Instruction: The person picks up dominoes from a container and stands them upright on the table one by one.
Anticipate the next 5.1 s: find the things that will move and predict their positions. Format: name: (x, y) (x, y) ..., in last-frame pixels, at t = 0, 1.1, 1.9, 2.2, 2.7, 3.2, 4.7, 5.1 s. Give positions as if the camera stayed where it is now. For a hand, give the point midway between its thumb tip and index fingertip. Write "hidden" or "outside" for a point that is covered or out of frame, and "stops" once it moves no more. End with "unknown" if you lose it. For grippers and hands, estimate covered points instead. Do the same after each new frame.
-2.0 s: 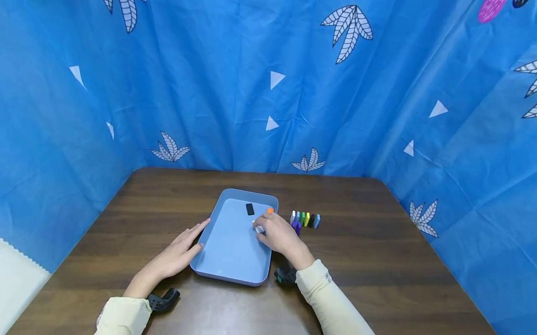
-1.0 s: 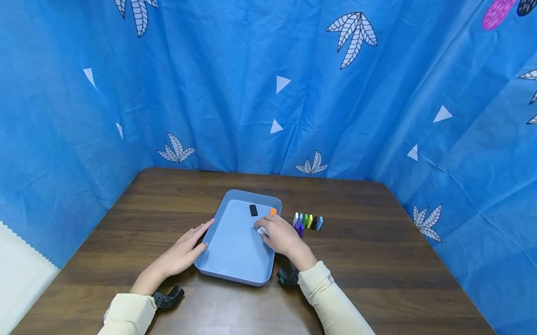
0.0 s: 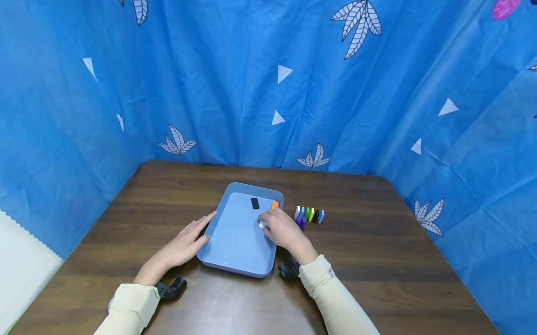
white domino: (262, 224) (261, 223) (260, 220) (260, 219) (264, 215) (266, 214) (276, 208) (281, 205)
right hand: (260, 226) (258, 225) (258, 222) (258, 221) (261, 217) (264, 217) (271, 211) (277, 207)

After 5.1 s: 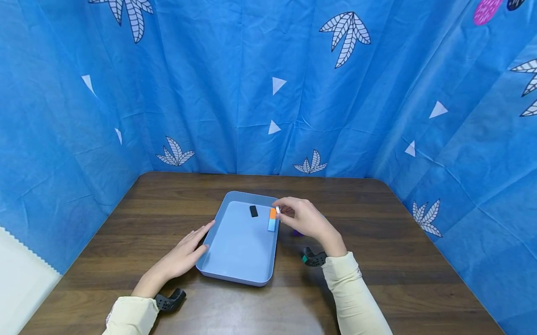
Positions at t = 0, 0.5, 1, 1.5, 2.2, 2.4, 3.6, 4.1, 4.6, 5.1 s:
white domino: (278, 211) (283, 209) (290, 205) (293, 204) (302, 206) (304, 207) (310, 221) (310, 224) (309, 228) (308, 230)
right hand: (274, 214) (280, 211) (285, 209) (289, 207) (299, 209) (301, 210) (310, 222) (310, 225) (310, 229) (309, 232)

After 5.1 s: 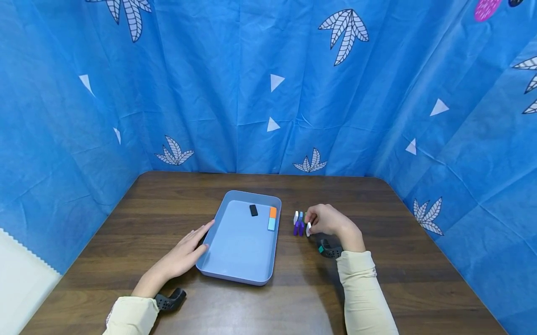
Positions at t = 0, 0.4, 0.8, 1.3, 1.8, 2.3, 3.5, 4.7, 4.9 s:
right hand: (309, 231) (309, 231) (308, 231) (307, 228) (303, 222) (293, 218) (282, 223) stops

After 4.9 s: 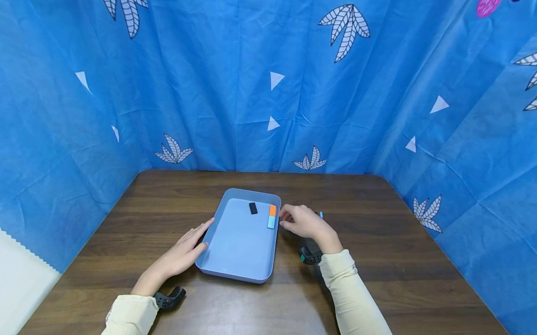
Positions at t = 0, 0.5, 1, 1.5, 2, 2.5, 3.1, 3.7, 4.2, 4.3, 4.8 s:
right hand: (280, 223) (279, 224) (279, 225) (279, 226) (279, 223) (281, 220) (289, 215) (281, 226) stops

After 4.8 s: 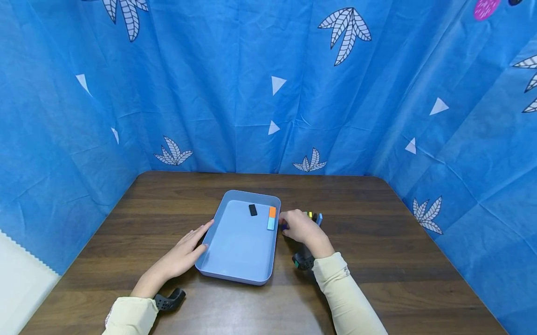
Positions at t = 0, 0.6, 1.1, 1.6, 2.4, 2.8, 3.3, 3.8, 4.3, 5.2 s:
right hand: (279, 231) (279, 232) (282, 224) (278, 230) (279, 232) (282, 223) (289, 226) (292, 229) (288, 224) (260, 220)

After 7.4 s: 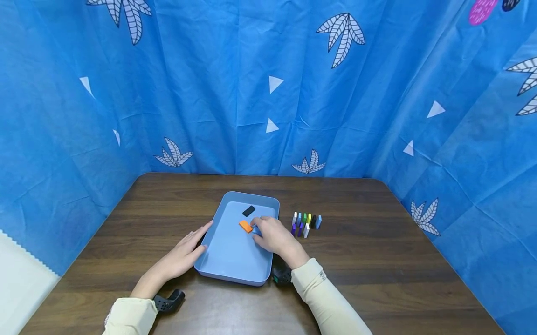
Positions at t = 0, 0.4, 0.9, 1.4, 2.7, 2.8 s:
light blue domino: (256, 230) (254, 231) (258, 229) (270, 220) (301, 215) (303, 215)
right hand: (250, 232) (249, 233) (254, 230) (268, 222) (301, 216) (303, 216)

